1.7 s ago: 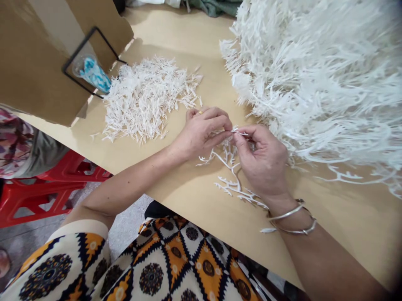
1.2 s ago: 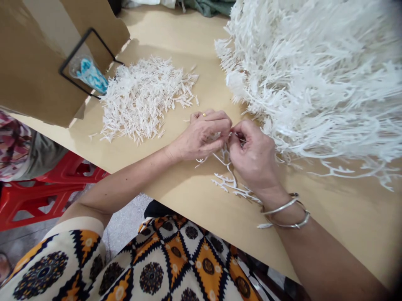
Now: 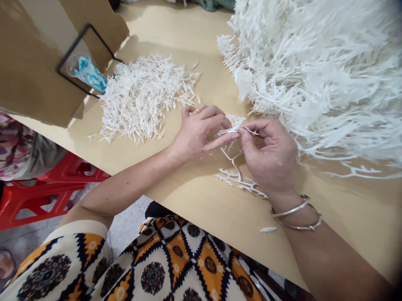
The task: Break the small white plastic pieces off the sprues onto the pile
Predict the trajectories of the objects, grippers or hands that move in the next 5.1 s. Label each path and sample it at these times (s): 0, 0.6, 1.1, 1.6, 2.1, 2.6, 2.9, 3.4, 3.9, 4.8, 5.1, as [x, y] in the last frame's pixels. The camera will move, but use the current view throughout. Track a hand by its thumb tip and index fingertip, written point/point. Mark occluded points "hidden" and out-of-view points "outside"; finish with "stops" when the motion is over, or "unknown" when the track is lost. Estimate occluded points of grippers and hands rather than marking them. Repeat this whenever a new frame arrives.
white branching plastic sprue: [234, 159] [232, 159] [231, 159] [232, 163] [244, 159] [245, 154] [241, 155] [238, 152] [236, 153] [240, 150] [248, 150]
left hand: [238, 133]/[226, 130] [233, 133]/[225, 132] [227, 128]/[218, 134] [224, 140]/[216, 148] [236, 162]/[223, 166] [236, 124]/[235, 132] [238, 128]/[233, 137] [207, 103]/[209, 88] [243, 134]/[235, 127] [233, 150]/[219, 148] [232, 161]/[216, 159]
right hand: [241, 129]/[241, 132] [236, 133]/[236, 134] [236, 135]/[237, 137] [234, 137]/[237, 139] [248, 128]/[248, 131] [253, 126]/[251, 120] [251, 128]/[237, 123] [244, 128]/[243, 129] [241, 131]/[239, 129] [264, 124]/[252, 116] [268, 124]/[257, 119]

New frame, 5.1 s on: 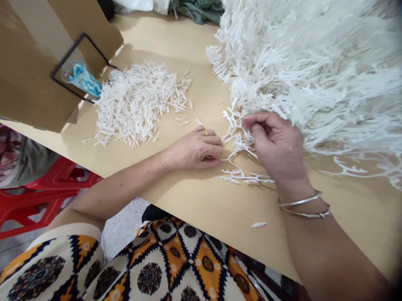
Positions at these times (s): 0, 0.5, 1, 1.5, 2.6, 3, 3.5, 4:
white branching plastic sprue: [237, 150] [240, 161] [229, 160] [223, 157] [223, 157] [222, 157] [218, 155] [222, 157]
left hand: [223, 162]/[209, 160] [225, 160]/[223, 157] [228, 143]/[221, 141] [219, 127]/[214, 132] [222, 135]/[215, 136] [210, 126]/[210, 129] [194, 104]/[192, 94] [225, 134]/[219, 134]
right hand: [254, 126]/[245, 122] [238, 150]/[235, 144] [227, 140]/[234, 129] [229, 139]/[223, 135] [225, 140]/[222, 140] [221, 140]/[221, 145] [226, 138]/[229, 132] [222, 138]/[227, 132]

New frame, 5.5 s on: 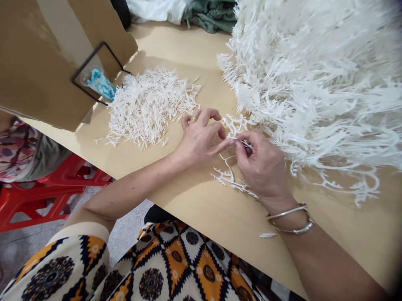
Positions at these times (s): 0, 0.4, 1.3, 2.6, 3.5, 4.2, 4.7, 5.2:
white branching plastic sprue: [229, 161] [226, 160] [230, 160] [241, 158] [235, 152] [232, 146] [238, 141] [235, 141]
left hand: [236, 140]/[220, 137] [219, 133]/[217, 137] [245, 149]/[229, 138] [231, 155]/[228, 160] [243, 155]/[226, 153] [243, 145]/[227, 153] [198, 108]/[187, 119] [188, 104]/[189, 95]
right hand: [237, 141]/[236, 143] [233, 143]/[231, 149] [242, 137]/[253, 130] [249, 137]/[255, 130] [244, 136]/[261, 131] [241, 140]/[244, 136] [255, 133]/[254, 126] [258, 136]/[245, 124]

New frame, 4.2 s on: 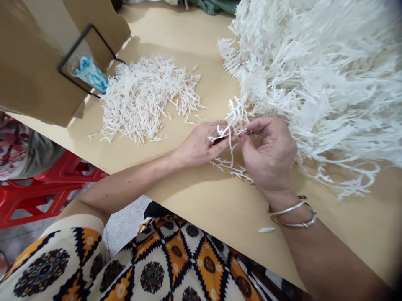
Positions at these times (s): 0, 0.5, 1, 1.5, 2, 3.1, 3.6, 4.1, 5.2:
white branching plastic sprue: [234, 140] [239, 134] [237, 135] [242, 132] [241, 140] [245, 143] [241, 138] [241, 142] hidden
left hand: [245, 139]/[228, 147] [198, 99]/[185, 112] [187, 96]/[188, 85] [233, 134]/[243, 119] [228, 149]/[233, 135] [227, 147]/[233, 135] [230, 148]/[234, 136] [228, 148]/[233, 137] [231, 143]/[233, 110]
right hand: [243, 133]/[246, 130] [258, 126]/[257, 119] [262, 129]/[248, 116] [201, 174]/[193, 173] [257, 156]/[248, 147] [260, 196]/[251, 190] [258, 142]/[276, 130] [265, 154]/[274, 143] [235, 132]/[225, 128]

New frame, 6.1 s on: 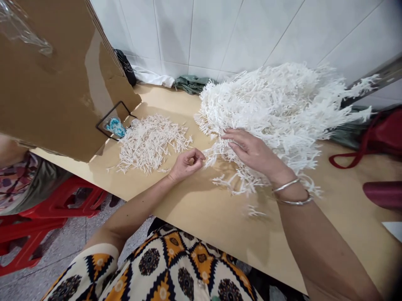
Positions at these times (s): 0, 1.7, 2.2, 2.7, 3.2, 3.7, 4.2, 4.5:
tangled bunch of white plastic sprues: [239, 166] [231, 188] [285, 212] [341, 236] [267, 190] [255, 188] stops
small white plastic sprue with pieces: hidden hidden hidden hidden [209, 182] [204, 176] [207, 171] [208, 172]
left hand: [200, 161]/[202, 161] [250, 155]/[251, 154] [251, 142]/[252, 133] [244, 156]/[251, 146] [238, 159]/[245, 152] [208, 162]/[208, 154] [206, 162]/[204, 152] [207, 165]/[206, 154]
right hand: [230, 143]/[221, 138] [242, 192]/[238, 185] unknown

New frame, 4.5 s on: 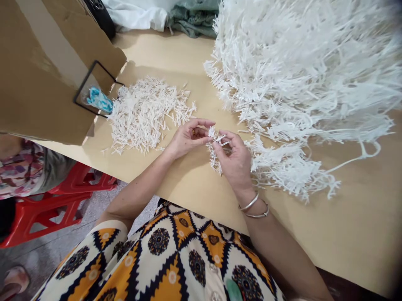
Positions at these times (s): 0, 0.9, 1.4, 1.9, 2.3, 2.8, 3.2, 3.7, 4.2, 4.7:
small white plastic sprue with pieces: [215, 147] [216, 147] [217, 148] [217, 149] [217, 149] [217, 153] [224, 162] [222, 156] [224, 155] [220, 158]
left hand: [213, 140]/[212, 125] [213, 136]/[209, 137] [198, 119]/[190, 116] [216, 135]/[208, 138] [213, 130]/[205, 136] [188, 114]/[185, 112] [224, 150]/[234, 142] [202, 127]/[213, 117] [216, 135]/[218, 129] [223, 146]/[219, 144]
right hand: [214, 143]/[219, 134] [213, 143]/[216, 142] [216, 144]/[219, 149] [214, 145]/[216, 151] [213, 145]/[215, 150] [211, 150]/[215, 152] [216, 161]/[219, 160] [221, 150]/[228, 139] [223, 147]/[229, 141] [218, 149]/[227, 140]

